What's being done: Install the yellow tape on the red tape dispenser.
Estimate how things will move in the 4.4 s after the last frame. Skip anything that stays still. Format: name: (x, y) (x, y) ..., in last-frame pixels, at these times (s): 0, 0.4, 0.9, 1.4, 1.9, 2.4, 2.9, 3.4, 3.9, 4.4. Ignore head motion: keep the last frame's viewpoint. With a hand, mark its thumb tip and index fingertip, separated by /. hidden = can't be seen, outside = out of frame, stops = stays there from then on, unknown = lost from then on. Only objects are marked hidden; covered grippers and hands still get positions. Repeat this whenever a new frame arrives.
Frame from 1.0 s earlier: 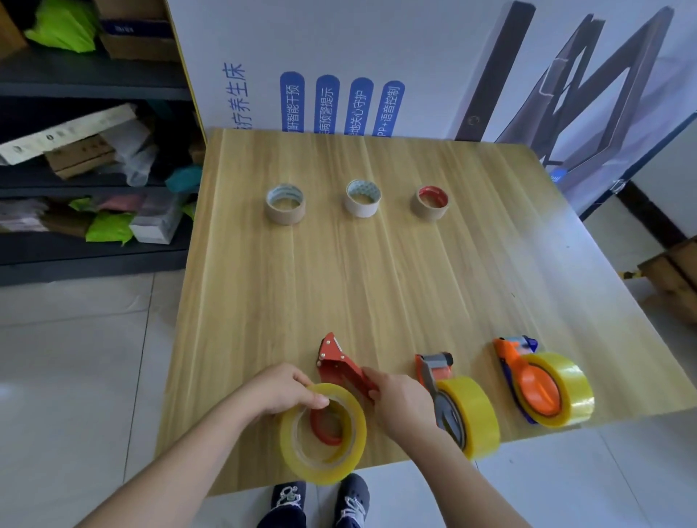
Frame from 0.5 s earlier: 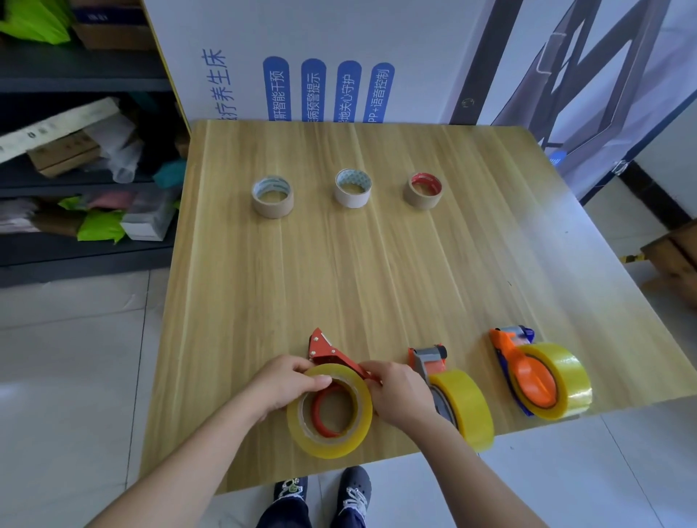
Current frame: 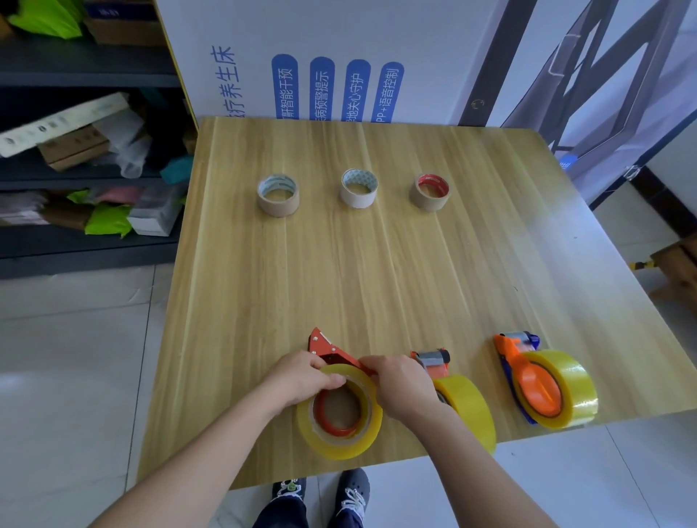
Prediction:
yellow tape roll: (340, 413) (342, 409) (351, 406) (330, 410) (310, 378) (313, 301) (292, 268) (302, 257) (288, 278) (272, 276)
red tape dispenser: (339, 378) (342, 376) (345, 370) (333, 377) (318, 340) (284, 270) (260, 197) (281, 184) (255, 203) (242, 211)
left hand: (347, 377)/(337, 377) (349, 374)/(346, 375) (351, 363)/(336, 350) (319, 364)/(317, 368) (277, 312)/(317, 325) (291, 316)/(273, 223) (251, 257)/(233, 151) (269, 192)/(265, 190) (188, 64)/(183, 96) (136, 13)/(144, 56)
right hand: (376, 373)/(357, 368) (385, 366)/(362, 364) (383, 361)/(360, 356) (338, 390)/(357, 365) (322, 368)/(326, 339) (317, 275)/(314, 247) (248, 256)/(249, 262) (240, 270)/(270, 254) (229, 326)/(257, 287) (232, 358)/(259, 296)

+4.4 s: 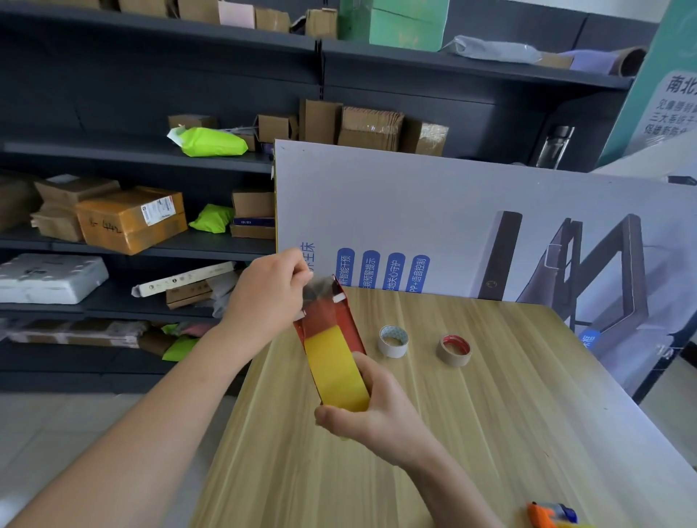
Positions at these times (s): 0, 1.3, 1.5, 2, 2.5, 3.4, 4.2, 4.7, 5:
yellow tape roll: (338, 376) (339, 376) (337, 381) (338, 379) (339, 377) (348, 366) (366, 394) (355, 482) outside
red tape dispenser: (330, 340) (329, 340) (324, 344) (327, 342) (326, 338) (332, 332) (346, 374) (346, 478) outside
left hand: (304, 262)/(301, 275) (287, 222)/(291, 235) (285, 217)/(290, 230) (275, 210)/(279, 221) (272, 214)/(275, 225) (279, 306)/(285, 308) (324, 389)/(342, 392) (334, 506)/(344, 514) outside
right hand: (314, 414)/(329, 386) (333, 358)/(324, 367) (329, 345)/(323, 372) (329, 358)/(326, 372) (334, 343)/(322, 362) (345, 339)/(335, 361) (375, 359)/(358, 375) (358, 437)/(341, 461) (352, 505)/outside

